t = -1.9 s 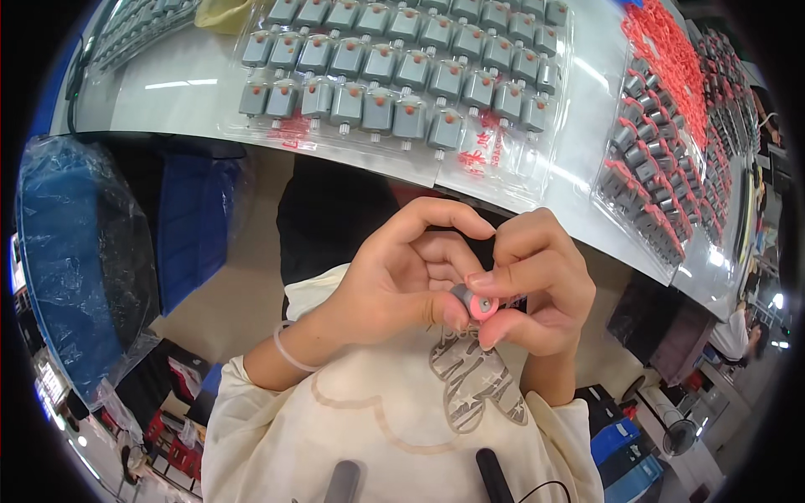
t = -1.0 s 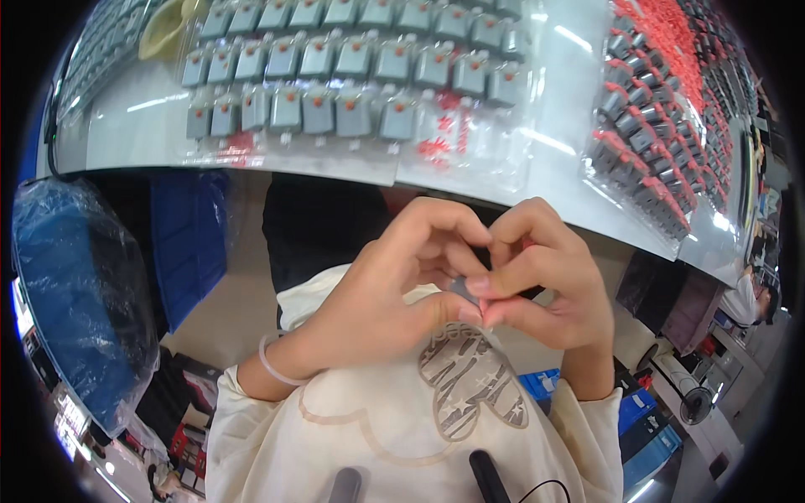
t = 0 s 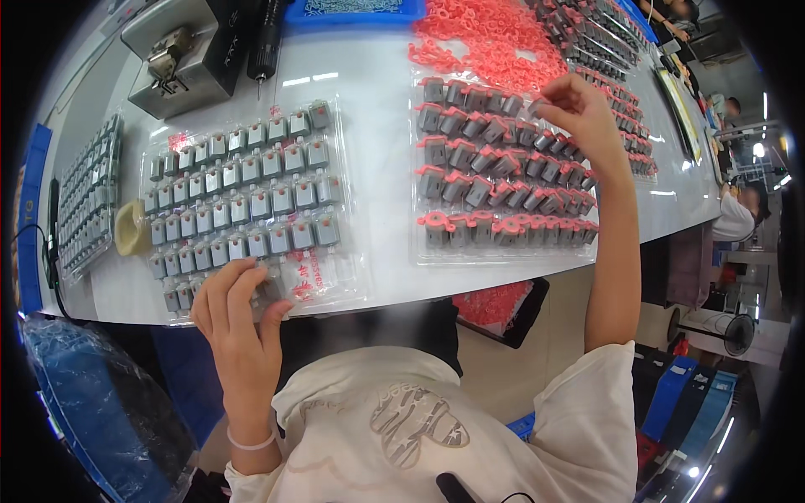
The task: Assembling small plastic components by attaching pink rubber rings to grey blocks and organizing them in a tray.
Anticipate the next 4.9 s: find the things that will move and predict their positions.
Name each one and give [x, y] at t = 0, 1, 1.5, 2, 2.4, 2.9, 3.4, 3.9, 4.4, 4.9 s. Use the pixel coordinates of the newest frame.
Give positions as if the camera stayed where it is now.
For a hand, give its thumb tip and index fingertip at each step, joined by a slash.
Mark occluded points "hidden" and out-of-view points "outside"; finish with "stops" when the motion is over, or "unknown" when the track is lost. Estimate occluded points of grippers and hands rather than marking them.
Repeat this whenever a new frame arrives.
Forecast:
grey motor block: [268, 287] [272, 340] [310, 347] [350, 336] [339, 349] [351, 367] [361, 391] [393, 360] [566, 117] [541, 117]
grey motor block: [232, 288] [232, 288] [232, 288] [232, 288] [232, 288] [232, 288] [232, 288] [232, 288] [244, 293] [255, 298]
pink rubber ring: hidden hidden hidden [344, 337] [327, 345] [351, 370] [367, 401] [398, 370] [573, 103] [545, 107]
left hand: [285, 299]/[260, 274] [281, 361]/[277, 317] [313, 368]/[315, 324] [349, 352]/[351, 308] [345, 359]/[336, 326] [363, 378]/[342, 339] [377, 412]/[339, 378] [323, 366]/[319, 316] [276, 308]/[238, 277] [272, 305]/[250, 284]
right hand: [544, 109]/[548, 97] [534, 69]/[532, 57] [542, 56]/[549, 54] [385, 332]/[374, 311] [352, 343]/[344, 327] [373, 383]/[357, 357] [383, 415]/[381, 396] [409, 373]/[396, 331] [574, 117]/[568, 100] [553, 117]/[552, 111]

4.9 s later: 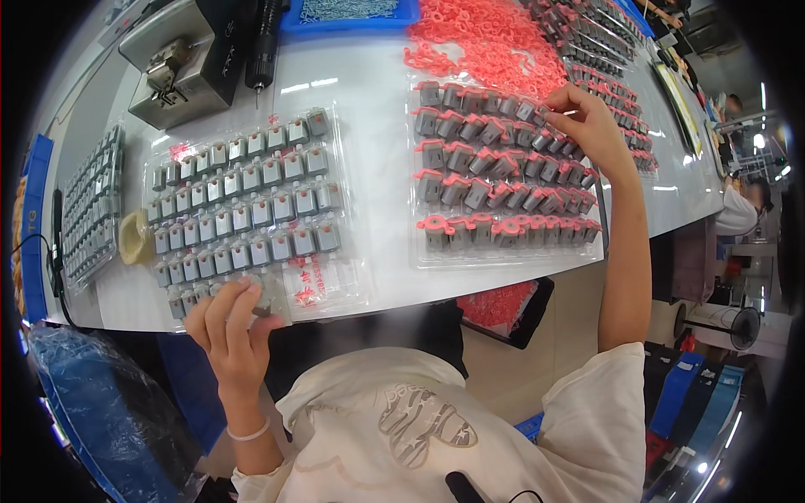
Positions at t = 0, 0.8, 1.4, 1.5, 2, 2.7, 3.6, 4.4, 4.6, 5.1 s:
grey motor block: [258, 303] [294, 356] [356, 353] [355, 356] [360, 372] [354, 359] [579, 109] [556, 122] stops
grey motor block: [252, 292] [252, 292] [252, 292] [252, 292] [252, 292] [252, 292] [252, 292] [252, 292] [248, 288] [276, 337]
pink rubber ring: hidden hidden [377, 361] [373, 358] [382, 369] [374, 360] [580, 94] [561, 115] stops
left hand: [275, 310]/[253, 290] [297, 368]/[295, 320] [350, 365]/[358, 331] [348, 370]/[358, 338] [371, 392]/[353, 350] [363, 387]/[326, 329] [257, 298]/[238, 288] [266, 300]/[238, 284] [250, 304]/[234, 282] [263, 334]/[282, 313]
right hand: [553, 117]/[552, 111] [559, 52]/[558, 46] [384, 355]/[363, 352] [389, 358]/[371, 363] [375, 389]/[371, 367] [366, 393]/[357, 351] [587, 105]/[586, 90] [561, 76]/[562, 74] [545, 67]/[550, 65] [567, 55]/[572, 53]

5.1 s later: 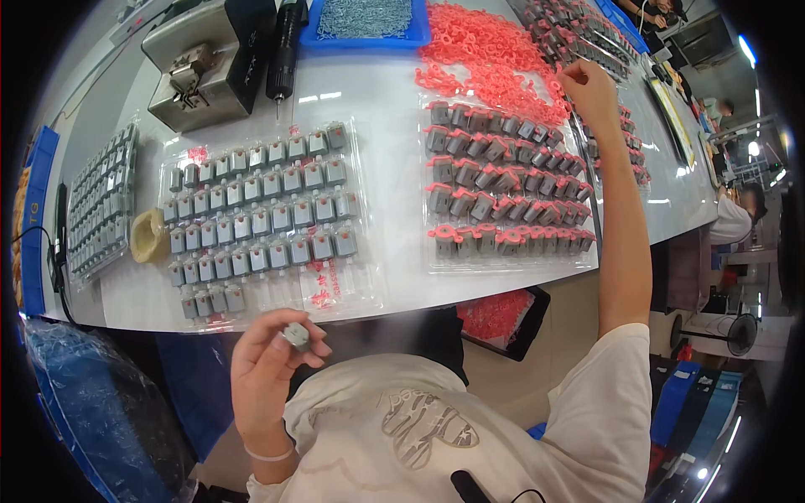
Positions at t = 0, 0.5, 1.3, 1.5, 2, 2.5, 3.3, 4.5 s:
grey motor block: [294, 336] [338, 337] [368, 339] [368, 336] [369, 328] [363, 327] [371, 350] [380, 368]
pink rubber ring: hidden [535, 217] [410, 307] [392, 325] [395, 316] [416, 317] [383, 331] [402, 372]
left hand: [280, 333]/[298, 314] [339, 355]/[338, 312] [373, 350]/[355, 322] [367, 340]/[353, 320] [368, 343]/[357, 314] [359, 345]/[351, 309] [371, 371]/[361, 334] [376, 384]/[350, 338]
right hand: [563, 75]/[568, 74] [536, 201]/[507, 182] [389, 324]/[387, 306] [378, 331]/[373, 316] [375, 336]/[369, 312] [376, 332]/[372, 309] [373, 362]/[366, 341] [381, 385]/[380, 364]

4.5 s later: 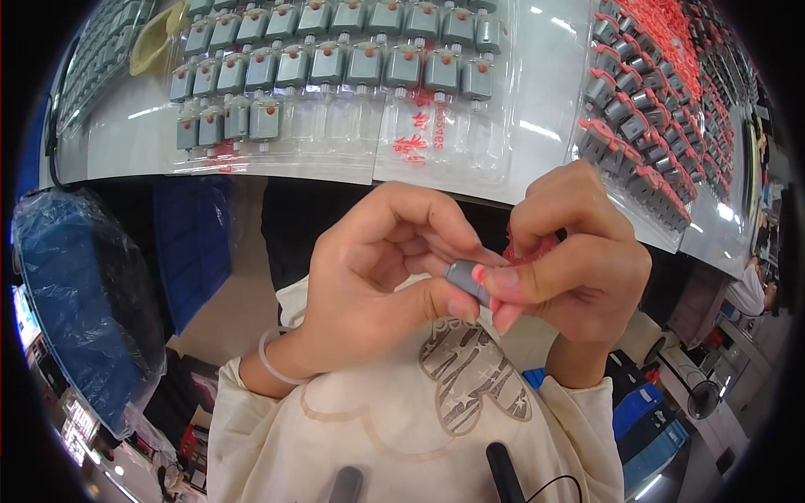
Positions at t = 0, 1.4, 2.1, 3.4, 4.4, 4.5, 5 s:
grey motor block: [467, 279] [731, 130] [698, 117] stops
grey motor block: [264, 119] [264, 119] [257, 134] [365, 260] [446, 271] [424, 278] [433, 306]
pink rubber ring: [492, 293] [730, 120] [692, 110] stops
pink rubber ring: hidden hidden hidden hidden [483, 272] [444, 286] [460, 315]
left hand: [472, 308]/[451, 223] [263, 157]/[238, 119] [276, 145]/[251, 113] [369, 304]/[363, 220] [425, 293]/[437, 217] [425, 298]/[436, 240] [426, 317]/[409, 256]
right hand: [476, 310]/[495, 280] [733, 130]/[734, 115] [695, 118]/[699, 115] [687, 65]/[685, 52] [488, 265]/[486, 247] [469, 292]/[465, 272] [447, 351]/[467, 308]

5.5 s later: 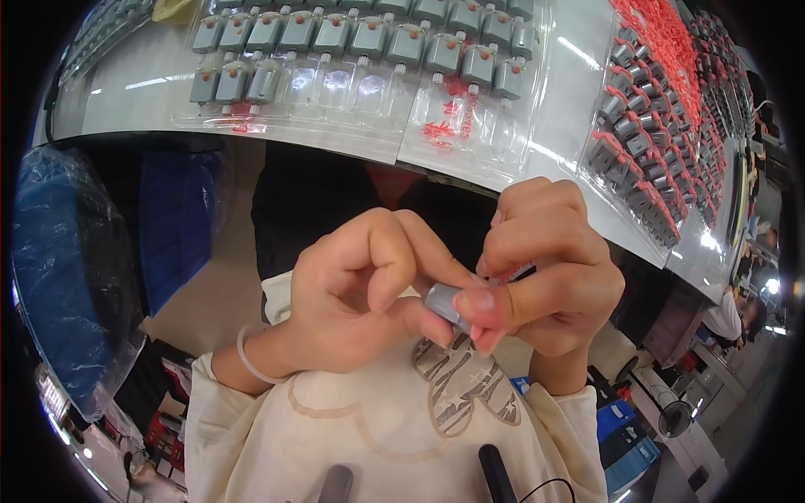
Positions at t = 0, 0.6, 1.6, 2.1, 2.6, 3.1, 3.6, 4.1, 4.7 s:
grey motor block with pink ring: [673, 108] [673, 108] [673, 108] [673, 108] [671, 111] [671, 112] [665, 111] [651, 104] [654, 109]
grey motor block: [447, 304] [493, 287] [690, 148] [691, 150] [691, 154] [694, 146] [689, 148] [691, 150] [693, 154]
pink rubber ring: [669, 115] [669, 115] [669, 115] [669, 115] [662, 115] [646, 99] [642, 100] [643, 103] [645, 108]
pink rubber ring: [477, 321] [505, 303] [692, 145] hidden hidden hidden hidden hidden hidden
clear plastic tray of assembled blocks: [644, 138] [644, 138] [644, 138] [644, 138] [641, 150] [644, 151] [635, 151] [614, 144] [617, 149]
left hand: [452, 332]/[381, 298] [479, 335]/[485, 242] [532, 298]/[545, 273] [623, 163]/[612, 76] [632, 67]/[612, 74] [631, 92]/[615, 98] [614, 72]/[611, 90] [595, 69]/[593, 86] [599, 74]/[597, 91]
right hand: [458, 335]/[467, 303] [496, 331]/[523, 272] [689, 153]/[693, 150] [691, 199]/[691, 190] [690, 202]/[677, 181] [691, 208]/[688, 178] [680, 205]/[680, 176] [720, 171]/[718, 162] [710, 140]/[710, 134]

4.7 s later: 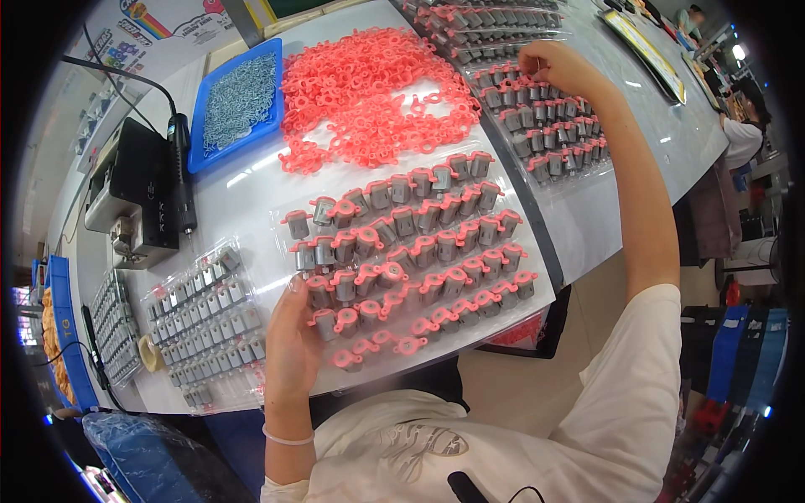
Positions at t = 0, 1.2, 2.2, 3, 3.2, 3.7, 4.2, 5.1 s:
right hand: [540, 74]/[532, 69] [514, 78]/[516, 74] [522, 78]/[521, 75] [519, 77]/[521, 73] [520, 79]/[522, 73] [524, 76]/[529, 67] [528, 81]/[524, 77] [531, 70]/[529, 61]

